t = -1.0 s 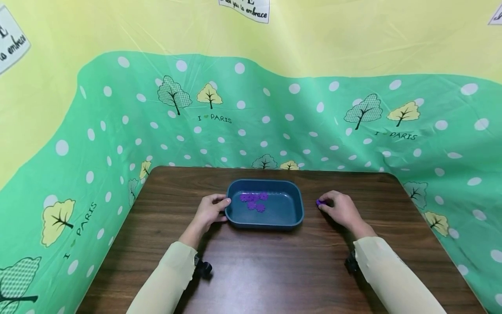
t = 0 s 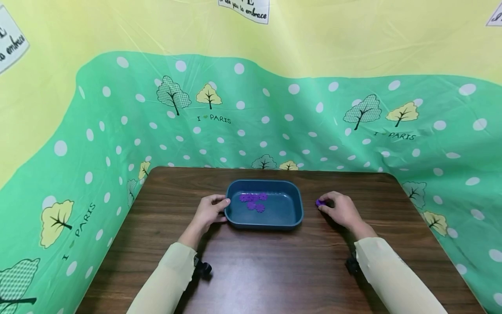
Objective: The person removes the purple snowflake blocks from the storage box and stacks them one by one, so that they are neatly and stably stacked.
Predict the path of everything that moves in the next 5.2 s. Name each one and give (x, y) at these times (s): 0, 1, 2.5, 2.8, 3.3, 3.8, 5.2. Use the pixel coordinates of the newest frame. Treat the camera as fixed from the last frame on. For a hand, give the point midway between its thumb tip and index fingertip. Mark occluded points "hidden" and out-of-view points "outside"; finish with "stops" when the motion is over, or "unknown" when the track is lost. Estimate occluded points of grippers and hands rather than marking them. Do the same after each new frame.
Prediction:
right hand: (329, 204) (318, 192) (270, 202) (267, 206) stops

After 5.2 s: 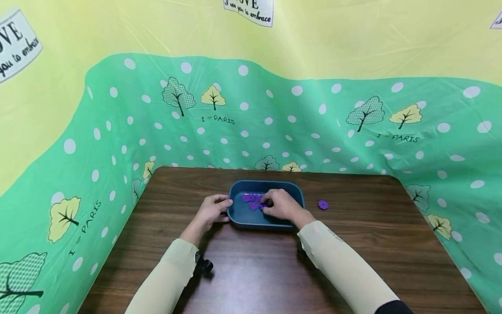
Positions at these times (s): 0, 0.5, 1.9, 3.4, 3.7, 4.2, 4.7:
purple snowflake block: (262, 207) (267, 201) (300, 194) (322, 204) stops
right hand: (269, 207) (273, 203) (307, 196) (334, 205) stops

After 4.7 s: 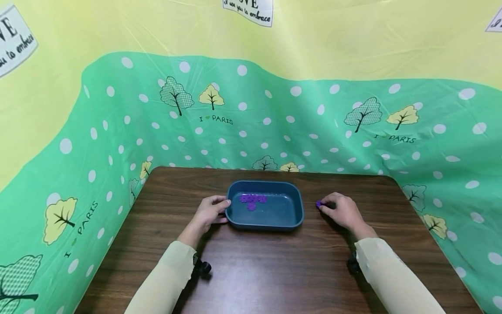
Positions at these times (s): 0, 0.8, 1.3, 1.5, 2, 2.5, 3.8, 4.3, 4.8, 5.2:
right hand: (331, 205) (331, 200) (319, 192) (312, 190) (293, 188) (279, 192) (269, 203) stops

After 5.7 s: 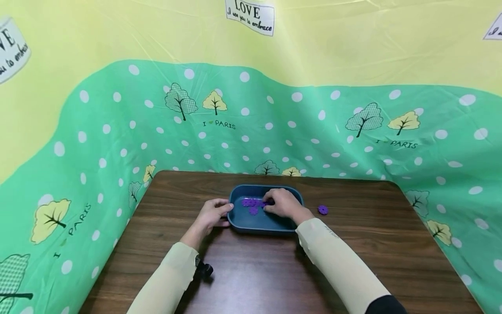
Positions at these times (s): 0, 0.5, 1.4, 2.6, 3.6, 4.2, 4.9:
purple snowflake block: (264, 204) (269, 200) (288, 194) (321, 205) stops
right hand: (271, 206) (275, 202) (295, 196) (331, 207) (332, 210) (332, 209) (315, 195)

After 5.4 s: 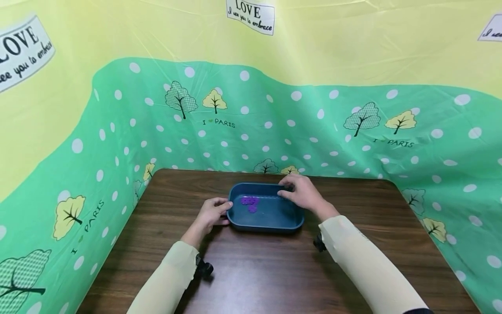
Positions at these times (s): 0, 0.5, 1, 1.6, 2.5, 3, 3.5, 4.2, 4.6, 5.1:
purple snowflake block: (253, 208) (253, 208) (253, 208) (252, 209) (253, 208) (252, 209) (252, 209) (256, 207) (266, 199) (282, 197)
right hand: (287, 190) (265, 195) (257, 207) (257, 212) (257, 211) (257, 213) (257, 212) (261, 208) (272, 203) (289, 199)

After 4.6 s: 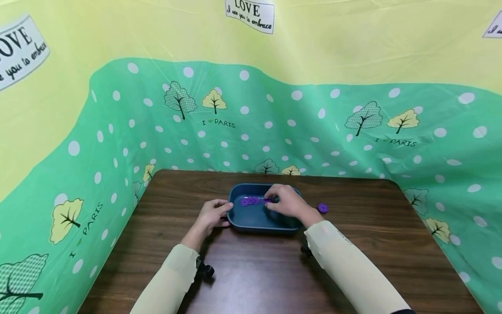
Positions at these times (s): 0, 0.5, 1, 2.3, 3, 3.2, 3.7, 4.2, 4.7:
purple snowflake block: (267, 200) (283, 198) (300, 196) (321, 206) stops
right hand: (273, 204) (290, 200) (307, 198) (332, 209) (332, 208) (331, 204) (314, 195) (286, 194) (269, 199)

